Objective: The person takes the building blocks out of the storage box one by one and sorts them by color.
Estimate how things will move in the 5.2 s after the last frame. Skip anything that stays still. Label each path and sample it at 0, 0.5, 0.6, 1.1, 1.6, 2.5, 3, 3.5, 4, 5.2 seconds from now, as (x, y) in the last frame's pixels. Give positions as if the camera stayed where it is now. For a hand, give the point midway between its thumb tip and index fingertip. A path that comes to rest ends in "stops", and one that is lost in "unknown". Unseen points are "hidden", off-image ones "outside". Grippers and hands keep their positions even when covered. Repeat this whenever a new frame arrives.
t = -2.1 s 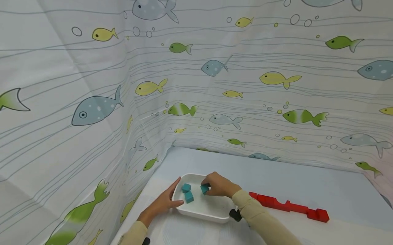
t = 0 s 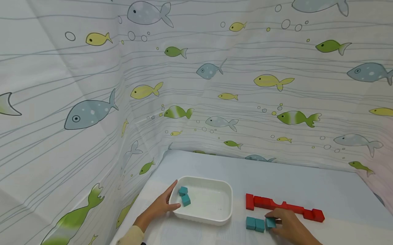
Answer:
right hand: (264, 226) (262, 229) (262, 229) (261, 229) (261, 226) (218, 195) (192, 190) (181, 190) (180, 193) (179, 194)

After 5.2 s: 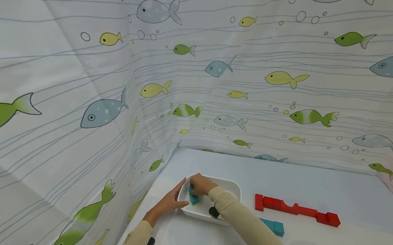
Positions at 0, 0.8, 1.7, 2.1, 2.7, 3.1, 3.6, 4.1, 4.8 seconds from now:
teal cube block: (192, 189) (200, 184) (249, 189) (269, 201) (287, 222) (289, 227) (289, 230) stops
right hand: (187, 193) (194, 186) (242, 190) (262, 203) (280, 225) (282, 229) (279, 232) (277, 233) (271, 226)

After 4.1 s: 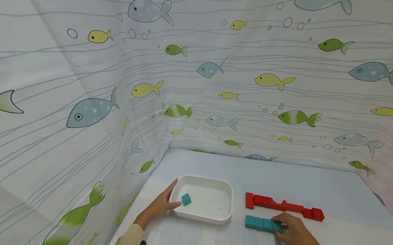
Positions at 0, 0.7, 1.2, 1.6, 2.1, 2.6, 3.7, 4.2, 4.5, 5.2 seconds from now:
teal cube block: (186, 199) (186, 199) (186, 199) (186, 199) (186, 199) (186, 200) (187, 198) (195, 193) (206, 192) (250, 193)
right hand: (267, 229) (261, 222) (238, 202) (208, 194) (187, 191) (180, 196) (182, 200) (190, 195) (201, 194) (245, 196)

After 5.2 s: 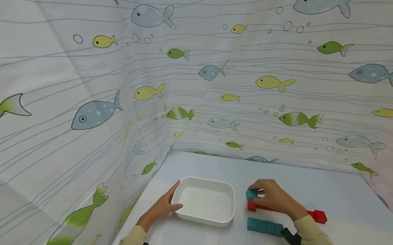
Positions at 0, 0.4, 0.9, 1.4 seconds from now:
teal cube block: (251, 195) (271, 208) (287, 225) (289, 232)
right hand: (246, 197) (266, 212) (281, 228) (281, 233)

